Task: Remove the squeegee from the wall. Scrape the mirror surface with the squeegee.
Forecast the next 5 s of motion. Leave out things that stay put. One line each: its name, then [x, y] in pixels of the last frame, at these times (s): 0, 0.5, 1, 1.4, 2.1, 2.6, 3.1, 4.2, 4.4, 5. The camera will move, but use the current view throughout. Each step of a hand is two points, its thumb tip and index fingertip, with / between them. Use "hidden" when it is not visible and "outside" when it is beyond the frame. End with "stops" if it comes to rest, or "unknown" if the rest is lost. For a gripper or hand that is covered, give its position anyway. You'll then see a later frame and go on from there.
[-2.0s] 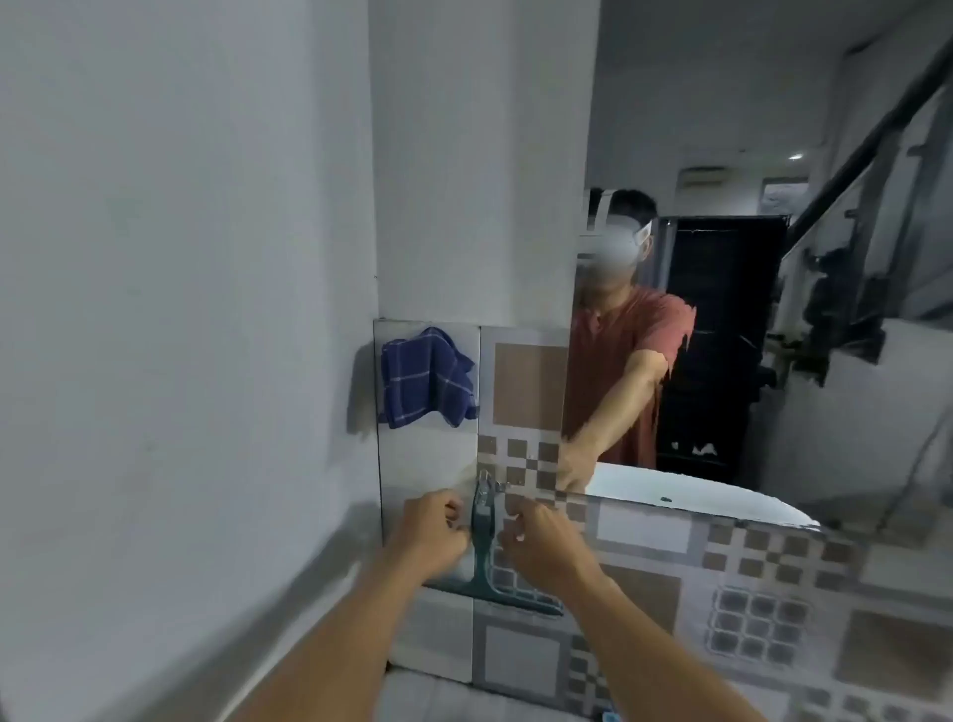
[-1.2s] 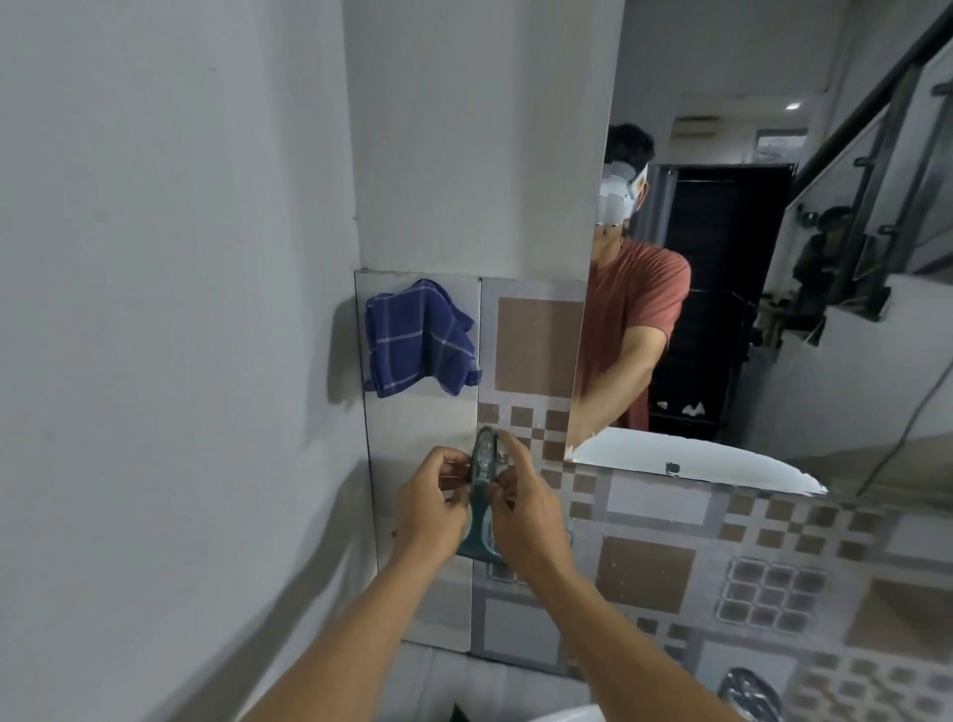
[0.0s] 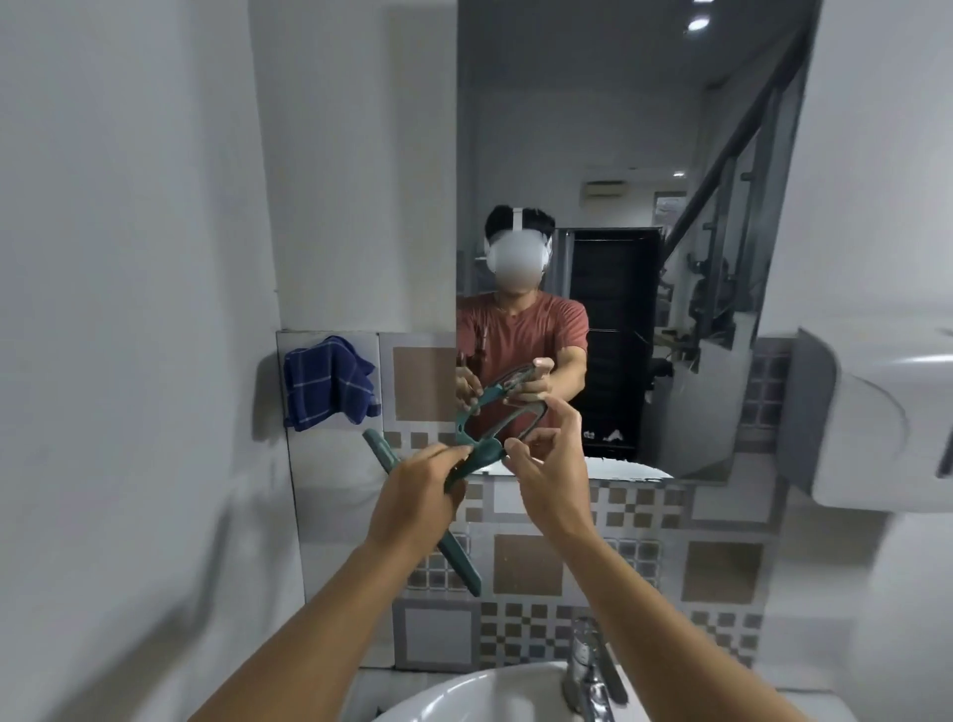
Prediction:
teal squeegee: [450, 479] [512, 341] [533, 184] [512, 128] [561, 109] [627, 95] [681, 98] [737, 129] [732, 141] [714, 184]
left hand: [467, 476]/[470, 440] [525, 350]/[554, 333] [531, 349]/[533, 328] [539, 328]/[530, 269] [536, 332]/[530, 273] [536, 334]/[529, 272] [536, 336]/[530, 273] [527, 341]/[528, 281] [519, 342]/[523, 285] [509, 363]/[518, 306]
right hand: [511, 442]/[539, 396] [574, 373]/[578, 332] [593, 212]/[587, 176] [568, 133]/[541, 108] [616, 119]/[593, 88] [690, 120]/[671, 81] [748, 125]/[736, 85] [759, 204]/[772, 157] [748, 226]/[760, 162] [687, 260]/[718, 207]

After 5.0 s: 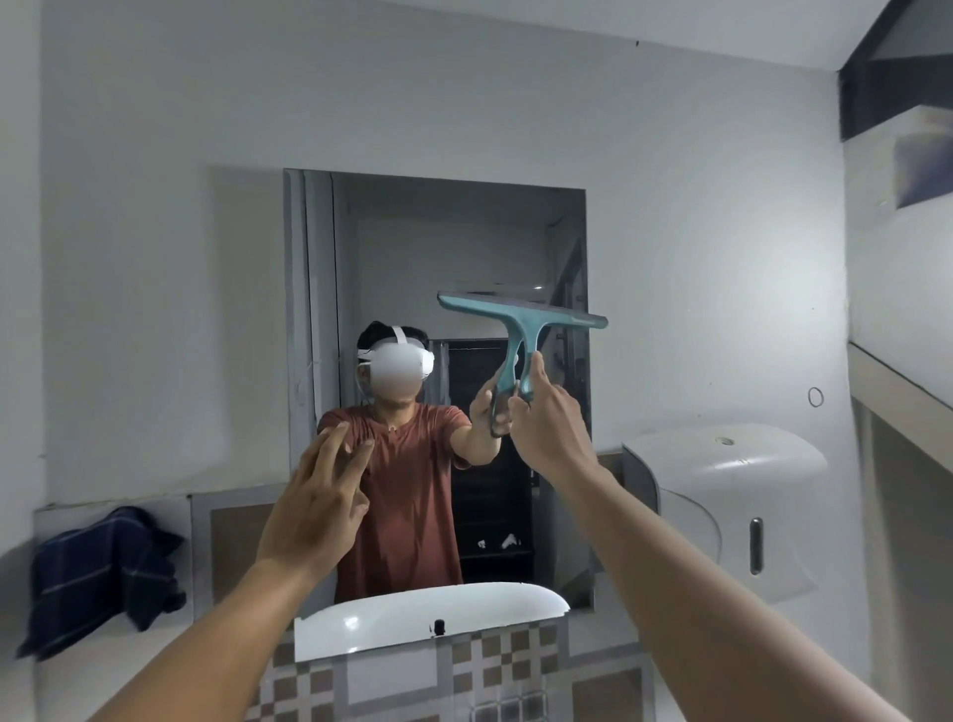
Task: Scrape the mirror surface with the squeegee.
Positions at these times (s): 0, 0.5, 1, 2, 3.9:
teal squeegee: [529, 330] [485, 363] [430, 376] [392, 385] [538, 395]
left hand: [357, 511]/[364, 447] [351, 530]/[351, 457] [349, 548]/[346, 486] [351, 550]/[348, 477] [341, 412]/[342, 372]
right hand: [518, 395]/[538, 346] [429, 403]/[482, 365] [362, 423]/[426, 387] [418, 449]/[409, 396] [571, 447]/[564, 402]

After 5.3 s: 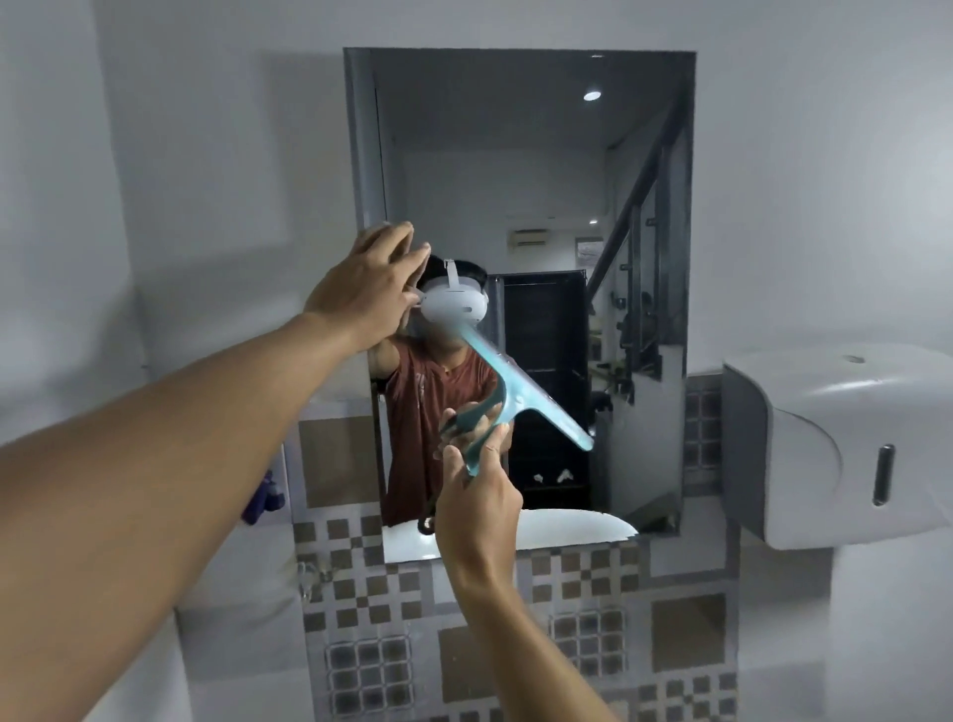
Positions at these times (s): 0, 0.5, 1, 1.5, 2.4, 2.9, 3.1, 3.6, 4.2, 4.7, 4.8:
teal squeegee: [514, 403] [480, 420] [463, 428] [515, 426] [633, 399] [647, 431] [641, 440] [624, 463] [596, 497] [543, 525] [523, 531]
left hand: [411, 294]/[416, 239] [405, 297]/[415, 242] [406, 298]/[417, 244] [416, 368]/[413, 312] [426, 395]/[432, 332] [438, 407]/[436, 338] [437, 405]/[435, 338] [430, 398]/[431, 333] [427, 390]/[431, 328] [419, 384]/[421, 321] [419, 384]/[422, 323]
right hand: [457, 445]/[510, 411] [429, 478]/[479, 432] [452, 507]/[473, 446] [585, 466]/[551, 422] [703, 452]/[672, 400] [679, 503]/[679, 443] [667, 530]/[668, 453] [605, 560]/[630, 479] [555, 562]/[594, 503] [470, 575]/[536, 528] [448, 589]/[516, 537]

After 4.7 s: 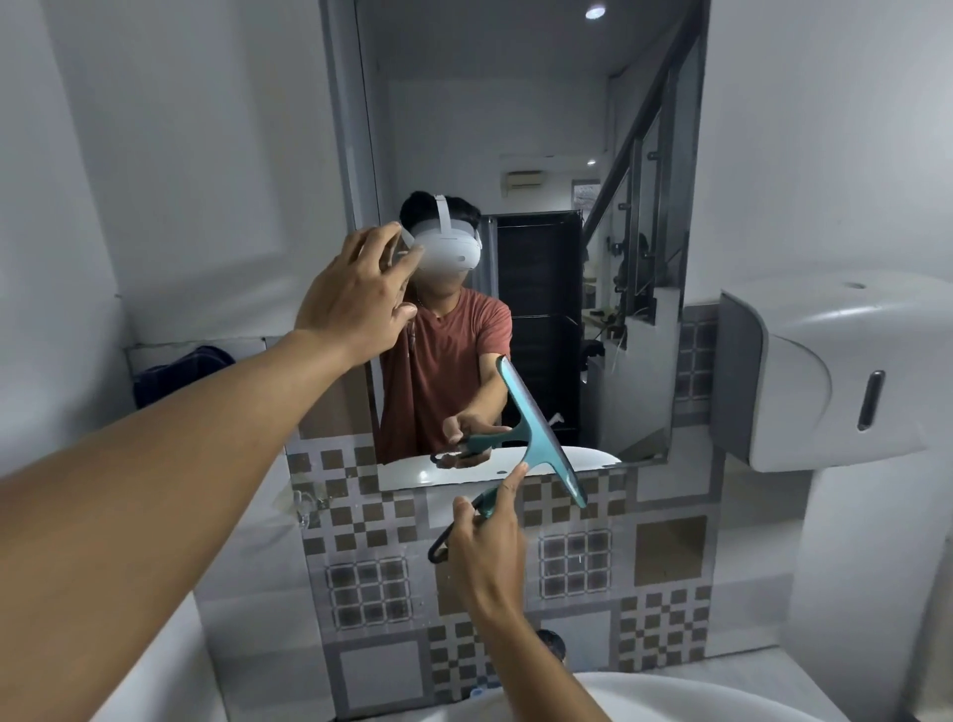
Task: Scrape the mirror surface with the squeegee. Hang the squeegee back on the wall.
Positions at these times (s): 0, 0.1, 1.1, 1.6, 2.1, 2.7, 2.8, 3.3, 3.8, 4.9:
teal squeegee: [535, 451] [514, 457] [452, 512] [481, 524] [513, 532] [423, 597] [409, 612] [259, 671] [234, 612] [276, 592]
left hand: [408, 312]/[409, 245] [409, 312]/[409, 247] [418, 346]/[416, 280] [415, 349]/[413, 290] [514, 486]/[522, 452] [464, 521]/[476, 507] [446, 528]/[457, 509] [313, 532]/[314, 487] [283, 535]/[276, 483] [300, 569]/[296, 521]
right hand: [463, 498]/[528, 455] [441, 511]/[508, 463] [466, 613]/[472, 520] [505, 603]/[506, 576] [583, 557]/[570, 533] [504, 499]/[509, 432] [472, 490]/[482, 424] [328, 494]/[326, 434] [307, 510]/[298, 467] [326, 548]/[315, 490]

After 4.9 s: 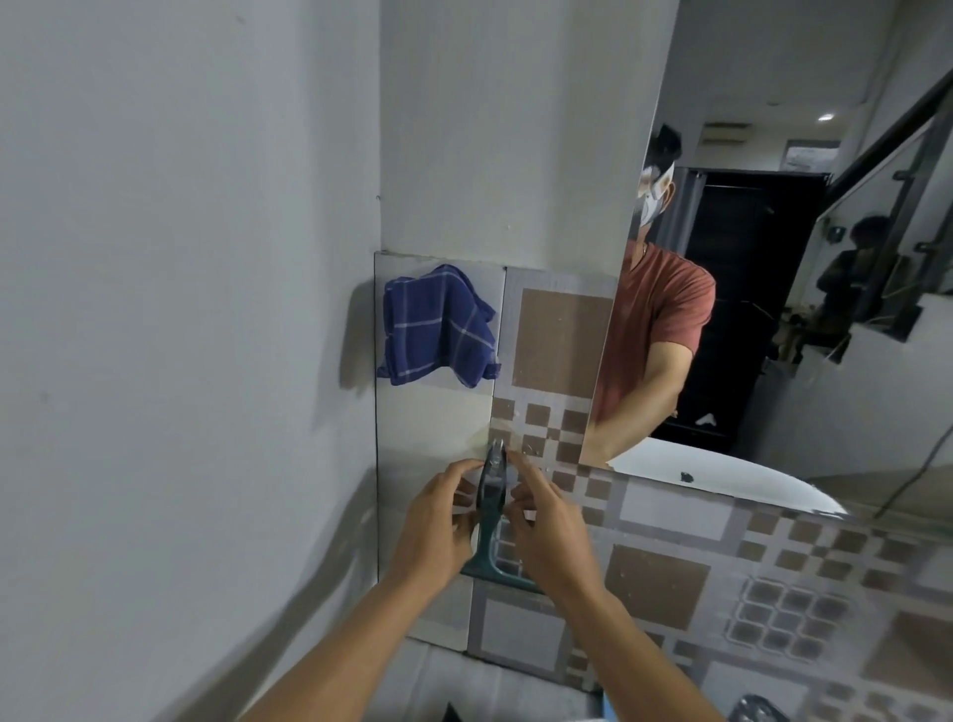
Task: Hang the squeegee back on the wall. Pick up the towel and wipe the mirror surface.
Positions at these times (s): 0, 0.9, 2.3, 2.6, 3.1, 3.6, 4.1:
teal squeegee: [485, 545] [528, 536] [528, 536] [528, 536] hidden hidden hidden
blue checked towel: [438, 326] [447, 323] [703, 288] [879, 162] outside outside outside
left hand: [482, 516]/[487, 467] [426, 284]/[429, 288] [683, 198]/[681, 219] [950, 39]/[925, 70] [806, 37]/[771, 9] [777, 272]/[804, 128] [789, 264]/[826, 112]
right hand: [512, 504]/[512, 442] [462, 313]/[466, 314] [757, 225]/[764, 211] [919, 135]/[944, 88] outside outside outside

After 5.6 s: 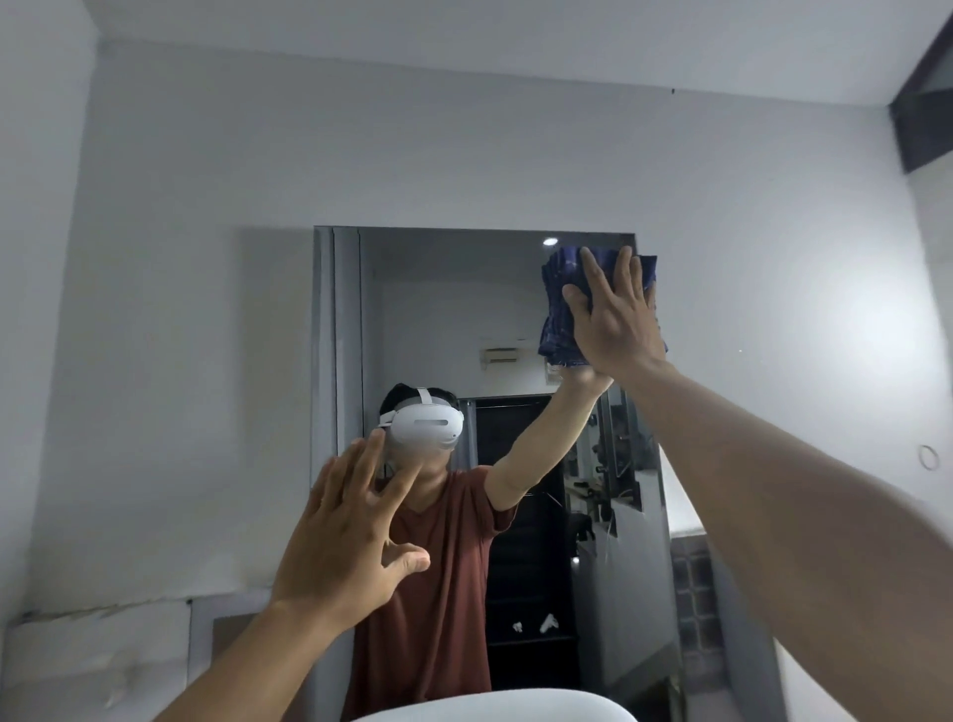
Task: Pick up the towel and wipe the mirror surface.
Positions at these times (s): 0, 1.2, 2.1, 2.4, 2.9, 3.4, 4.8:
blue checked towel: [599, 307] [480, 359] [391, 443] [438, 460] [525, 442] [601, 443] [408, 500]
left hand: [428, 565]/[413, 452] [397, 623]/[375, 527] [394, 677]/[378, 559] [393, 677]/[377, 555] [411, 661]/[380, 559] [425, 653]/[385, 559] outside/[367, 673]
right hand: [574, 285]/[589, 249] [434, 344]/[453, 299] [357, 460]/[342, 412] [404, 478]/[393, 427] [491, 448]/[487, 397] [580, 429]/[585, 385] [361, 517]/[358, 462]

